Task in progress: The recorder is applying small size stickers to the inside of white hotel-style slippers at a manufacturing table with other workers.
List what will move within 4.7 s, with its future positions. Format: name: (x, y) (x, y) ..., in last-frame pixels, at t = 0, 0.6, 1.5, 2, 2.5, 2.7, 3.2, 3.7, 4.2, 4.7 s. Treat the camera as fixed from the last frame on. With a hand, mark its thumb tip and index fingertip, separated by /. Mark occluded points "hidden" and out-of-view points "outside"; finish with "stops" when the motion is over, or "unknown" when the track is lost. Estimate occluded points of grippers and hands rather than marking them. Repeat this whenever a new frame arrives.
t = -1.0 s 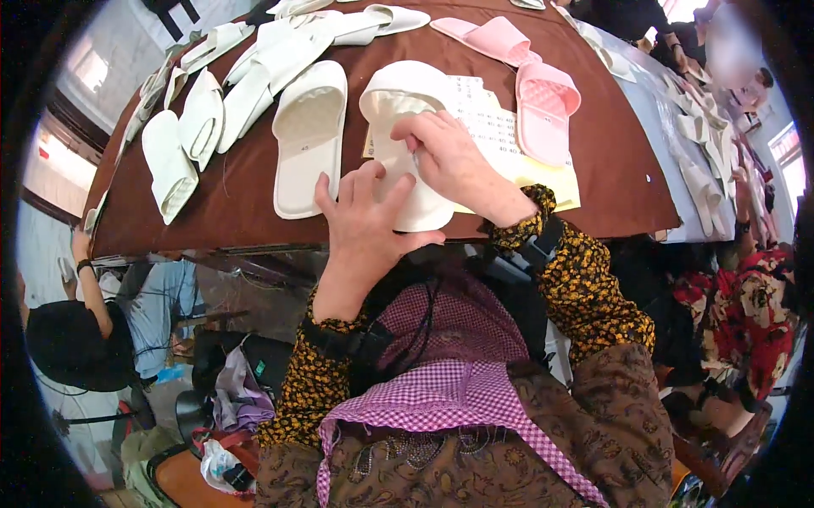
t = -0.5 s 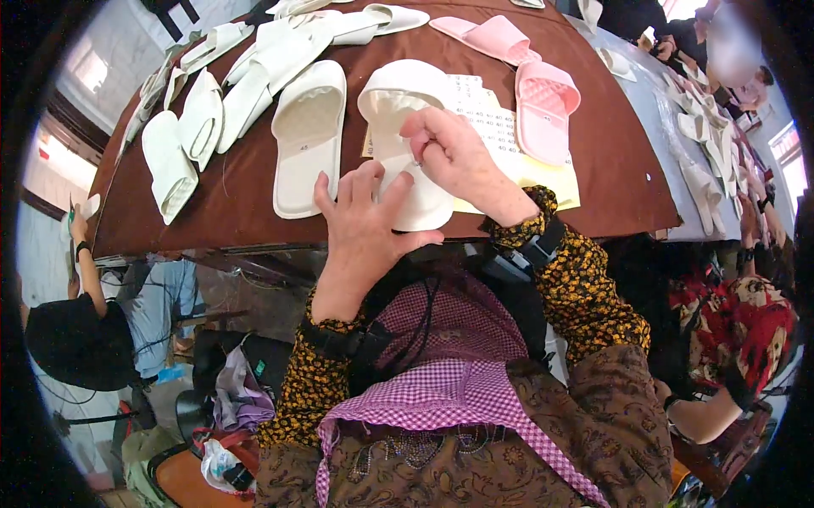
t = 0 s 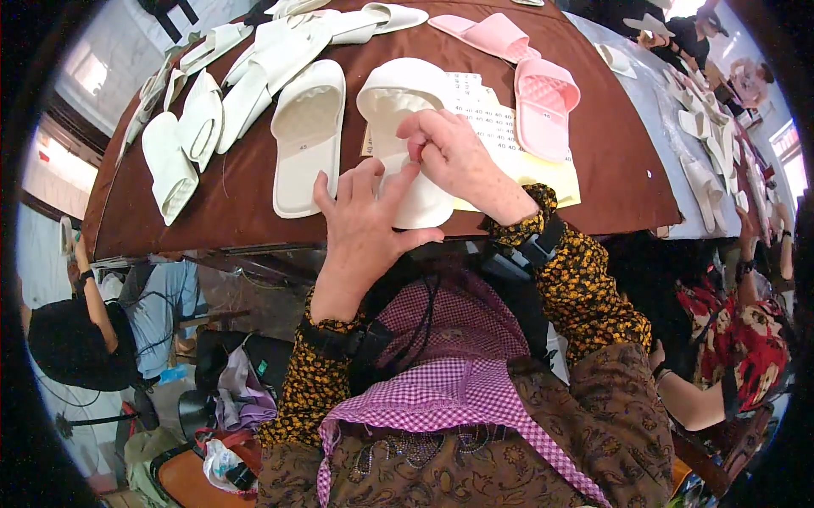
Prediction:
white slipper: (403, 141) (406, 140) (408, 141) (413, 139) (415, 137) (416, 136) (405, 138) (423, 130) (401, 141) (402, 133)
small size sticker: (415, 161) (418, 160) hidden hidden (428, 154) (428, 154) (428, 154) (428, 154) (402, 169) (407, 191)
left hand: (436, 238)/(412, 162) (435, 236)/(413, 165) (437, 239)/(411, 162) (435, 233)/(415, 163) (427, 234)/(408, 164) (428, 232)/(409, 162) (418, 229)/(392, 170) (258, 201)/(254, 194) (269, 190)/(284, 186) (295, 192)/(305, 188)
right hand: (423, 145)/(408, 135) (426, 142)/(411, 137) (432, 141)/(420, 139) (442, 134)/(426, 130) (440, 133)/(426, 129) (443, 134)/(427, 130) (441, 137)/(423, 135) (448, 96)/(430, 70) (392, 88)/(400, 62) (394, 73)/(397, 52)

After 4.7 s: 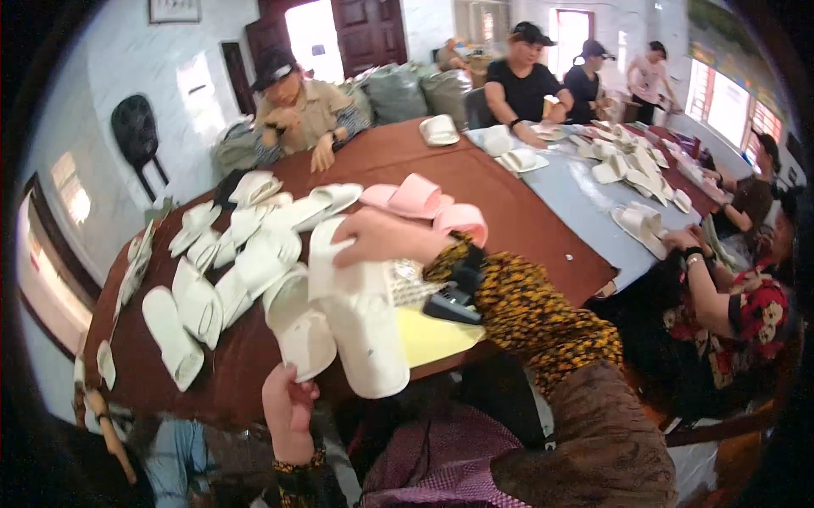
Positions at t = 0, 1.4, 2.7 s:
white slipper: (357, 309) (392, 313) (512, 215)
white slipper: (299, 323) (307, 295) (495, 209)
left hand: (287, 365)/(294, 361) (369, 372)/(350, 354) (360, 361)/(326, 286)
right hand: (339, 264)/(338, 243) (457, 327)/(433, 328) (535, 214)/(523, 216)

